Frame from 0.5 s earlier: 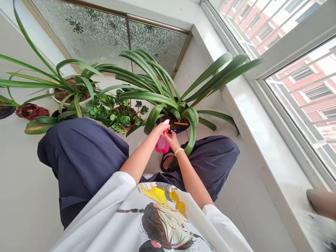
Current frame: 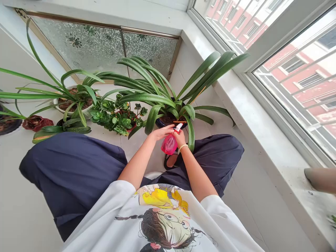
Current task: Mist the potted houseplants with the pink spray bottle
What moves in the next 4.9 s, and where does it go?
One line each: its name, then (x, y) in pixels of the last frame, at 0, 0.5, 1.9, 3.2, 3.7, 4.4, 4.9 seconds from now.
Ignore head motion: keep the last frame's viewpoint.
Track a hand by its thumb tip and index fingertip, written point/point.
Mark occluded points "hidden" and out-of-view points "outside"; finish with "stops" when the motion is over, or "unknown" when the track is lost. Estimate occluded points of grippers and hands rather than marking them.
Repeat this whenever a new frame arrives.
pink spray bottle: (171, 142) (166, 140) (166, 144) (163, 143) (163, 143) (162, 141) (164, 145)
left hand: (174, 131)/(174, 127) (159, 138)/(166, 140) (159, 145)/(164, 142) unknown
right hand: (174, 131)/(176, 129) (169, 126)/(171, 127) (169, 129)/(168, 131) (164, 127)/(165, 132) (162, 125)/(164, 130) (161, 125)/(162, 128) (164, 130)/(164, 132)

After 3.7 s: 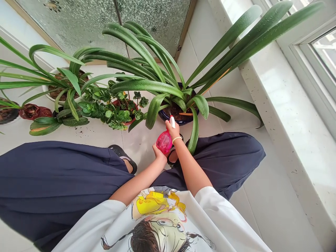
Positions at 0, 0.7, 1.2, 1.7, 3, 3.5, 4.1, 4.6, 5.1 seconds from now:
pink spray bottle: (165, 140) (165, 138) (166, 142) (168, 143) (172, 141) (174, 140) (174, 139) (175, 135) (173, 135)
left hand: (157, 142)/(162, 139) (157, 141)/(162, 138) (158, 144)/(164, 140) (162, 145)/(168, 141) (164, 142)/(171, 139) (166, 139)/(173, 137) (164, 137)/(173, 138) (164, 133)/(173, 133) (164, 134)/(172, 132)
right hand: (165, 120)/(168, 125) (163, 120)/(165, 123) (167, 124)/(168, 128) (170, 126)/(170, 129) unknown

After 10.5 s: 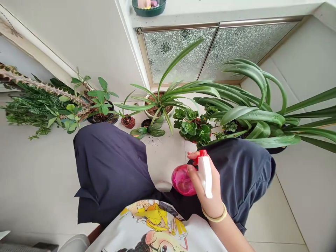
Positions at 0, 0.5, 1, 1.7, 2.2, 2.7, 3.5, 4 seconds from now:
pink spray bottle: (189, 178) (150, 192) (130, 174) (157, 144) (165, 138) (167, 136) (165, 137) (162, 138)
right hand: (189, 166)/(190, 159) (155, 180)/(154, 172) (131, 165)/(125, 157) (148, 126)/(154, 125) (161, 118)/(162, 121) (167, 117)/(168, 120) (164, 119)/(166, 120) unknown

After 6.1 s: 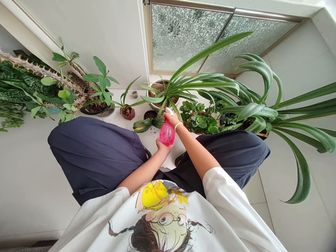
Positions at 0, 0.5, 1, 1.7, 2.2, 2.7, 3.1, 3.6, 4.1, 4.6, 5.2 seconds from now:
pink spray bottle: (167, 131) (167, 130) (166, 129) (167, 130) (176, 130) (184, 130) (187, 129) (191, 128) (191, 129) (191, 129) (186, 127)
left hand: (162, 134)/(166, 129) (161, 135)/(166, 130) (161, 134)/(166, 129) (161, 134)/(166, 128) (168, 131)/(173, 127) (175, 129)/(182, 127) (177, 128)/(185, 124) (178, 127)/(188, 124) (180, 128)/(189, 126) (181, 128)/(189, 126) (179, 127)/(185, 124)
right hand: (162, 114)/(163, 115) (162, 114)/(162, 115) (161, 112)/(162, 114) (161, 111)/(162, 113) (177, 110)/(178, 113) (191, 111)/(191, 114) (195, 109)/(195, 112) (199, 107)/(198, 108) (198, 108)/(198, 110) (196, 107)/(197, 110) (190, 107)/(191, 109)

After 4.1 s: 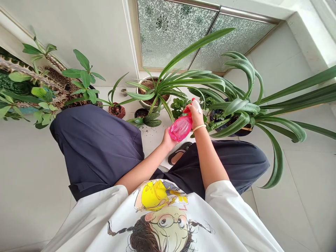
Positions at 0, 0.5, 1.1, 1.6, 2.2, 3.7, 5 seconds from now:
pink spray bottle: (182, 125) (182, 126) (177, 124) (175, 124) (172, 124) (168, 134) (165, 137)
left hand: (171, 125)/(180, 123) (172, 125)/(180, 123) (170, 125)/(176, 121) (168, 124)/(174, 121) (164, 126)/(168, 122) (160, 137)/(162, 133) unknown
right hand: (187, 104)/(188, 107) (186, 104)/(187, 107) (180, 103)/(181, 105) (176, 103)/(175, 104) (170, 102)/(169, 104) (157, 122)/(157, 121) (155, 123)/(154, 122)

